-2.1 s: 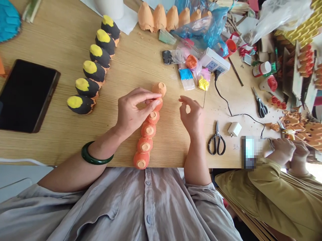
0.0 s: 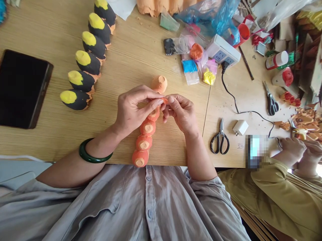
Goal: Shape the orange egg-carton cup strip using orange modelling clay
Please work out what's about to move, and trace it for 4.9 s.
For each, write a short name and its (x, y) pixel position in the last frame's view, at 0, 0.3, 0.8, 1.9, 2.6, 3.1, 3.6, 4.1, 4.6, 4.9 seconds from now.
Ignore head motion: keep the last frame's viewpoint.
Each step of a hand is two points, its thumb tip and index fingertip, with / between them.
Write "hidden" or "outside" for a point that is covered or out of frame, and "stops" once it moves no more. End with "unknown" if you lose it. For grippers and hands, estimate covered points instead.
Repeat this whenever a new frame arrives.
left hand: (168, 100)/(165, 101) (168, 99)/(166, 100) (168, 100)/(166, 102) (168, 101)/(165, 102) (166, 99)/(165, 98) (166, 100)/(166, 94) (168, 103)/(167, 97) (166, 106)/(161, 101) stops

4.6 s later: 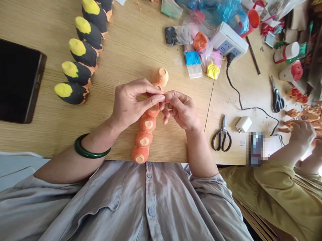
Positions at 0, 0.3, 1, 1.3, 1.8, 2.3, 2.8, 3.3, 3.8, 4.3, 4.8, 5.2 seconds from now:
orange egg-carton cup strip: (149, 120) (149, 120) (149, 120) (149, 120) (149, 120) (149, 120) (149, 120) (149, 120) (149, 120) (147, 125) (147, 126) (145, 128)
small piece of orange modelling clay: (165, 96) (165, 97) (165, 98) (156, 84) (143, 73) (130, 113) (125, 136) (126, 111) (150, 73) (151, 78) (156, 81) (155, 79)
left hand: (168, 100)/(162, 96) (169, 101)/(165, 98) (167, 97)/(162, 99) (160, 88)/(153, 84) (151, 73)/(144, 73) (135, 116)/(134, 112) (135, 138)/(129, 131) (132, 114)/(128, 109) (149, 75)/(150, 74) (152, 80)/(153, 78) (158, 84)/(157, 81) (164, 80)/(162, 82)
right hand: (163, 91)/(164, 103) (165, 92)/(165, 104) (162, 92)/(163, 104) (166, 87)/(167, 95) (167, 89)/(169, 89) (167, 87)/(168, 90) (165, 89)/(166, 90) (164, 82)/(168, 88) (163, 86)/(165, 90) (164, 86)/(165, 96) (167, 83)/(173, 91) (167, 82)/(164, 92)

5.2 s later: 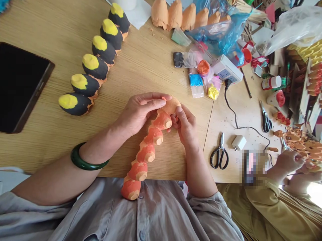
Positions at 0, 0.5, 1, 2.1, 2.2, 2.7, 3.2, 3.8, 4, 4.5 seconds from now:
small piece of orange modelling clay: (164, 98) (166, 104) (164, 105) (163, 106) (163, 105) (161, 106) hidden hidden hidden hidden
left hand: (173, 102)/(169, 101) (169, 107)/(169, 91) (166, 110)/(170, 96) (166, 109)/(170, 96) (166, 109)/(169, 96) (164, 110)/(168, 94) (172, 109)/(167, 94) (168, 110)/(169, 95) (169, 111)/(169, 97) (171, 113)/(168, 98)
right hand: (175, 103)/(169, 108) (173, 103)/(170, 109) (172, 104)/(167, 105) (170, 104)/(166, 104) (172, 103)/(168, 102) (164, 107)/(167, 102) (175, 116)/(159, 112) (178, 114)/(163, 105) stops

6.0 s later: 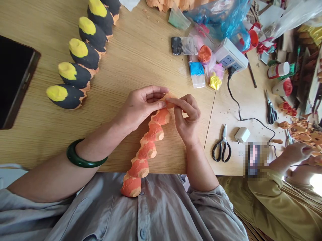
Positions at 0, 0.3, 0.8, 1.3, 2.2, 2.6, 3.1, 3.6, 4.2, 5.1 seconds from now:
orange egg-carton cup strip: (150, 142) (150, 142) (151, 141) (152, 141) (147, 143) (147, 143) (144, 143) (146, 143) (145, 146) (141, 146)
left hand: (171, 105)/(167, 92) (174, 103)/(167, 92) (175, 100)/(166, 88) (172, 101)/(168, 89) (168, 98)/(166, 86) (170, 95)/(168, 87) (168, 93)/(166, 81) (170, 90)/(170, 86) (171, 102)/(170, 85) (166, 108)/(168, 89)
right hand: (177, 104)/(164, 103) (183, 95)/(178, 86) (167, 96)/(168, 93) (163, 96)/(167, 93) (168, 94)/(165, 104) (166, 94)/(164, 98) (160, 97)/(161, 96) (166, 93)/(167, 106) (166, 92)/(168, 109) (164, 96)/(166, 111)

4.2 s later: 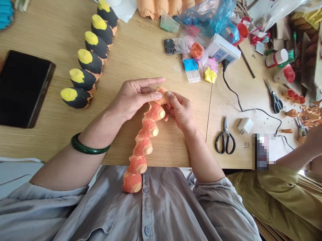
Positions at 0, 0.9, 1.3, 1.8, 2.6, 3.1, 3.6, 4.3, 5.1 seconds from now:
orange egg-carton cup strip: (146, 138) (143, 138) (144, 136) (144, 137) (142, 138) (140, 138) (141, 138) (139, 134) (140, 135)
left hand: (167, 94)/(165, 80) (163, 101)/(164, 83) (163, 99)/(163, 85) (163, 97)/(164, 83) (163, 97)/(166, 83) (162, 95)/(165, 79) (163, 83)/(166, 82) (166, 96)/(164, 84) (167, 95)/(165, 87)
right hand: (160, 84)/(165, 103) (158, 86)/(164, 104) (158, 82)/(166, 103) (159, 85)/(164, 102) (157, 88)/(161, 98) (149, 94)/(159, 95) (154, 90)/(160, 98) (161, 82)/(165, 101) (158, 84)/(164, 100)

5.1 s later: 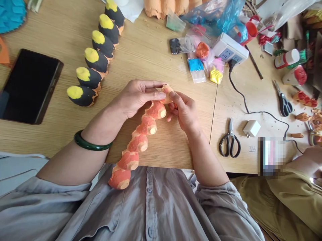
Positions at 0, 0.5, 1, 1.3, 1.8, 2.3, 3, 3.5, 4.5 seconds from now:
orange egg-carton cup strip: (143, 135) (145, 135) (149, 138) (145, 140) (141, 135) (141, 130) (142, 136) (141, 136) (146, 125)
small piece of orange modelling clay: hidden (179, 105) hidden hidden hidden hidden hidden hidden (176, 94)
left hand: (172, 95)/(170, 86) (171, 91)/(173, 87) (170, 95)/(171, 86) (168, 93)/(170, 86) (163, 86)/(166, 81) (164, 92)/(168, 87) (161, 97)/(160, 87) (166, 100)/(163, 88) (175, 91)/(175, 84)
right hand: (163, 83)/(168, 100) (168, 82)/(170, 99) (156, 97)/(164, 92) (157, 104)/(162, 92) (167, 95)/(165, 83) (164, 93)/(162, 87) (161, 94)/(158, 92) (159, 95)/(159, 92) (178, 85)/(173, 77)

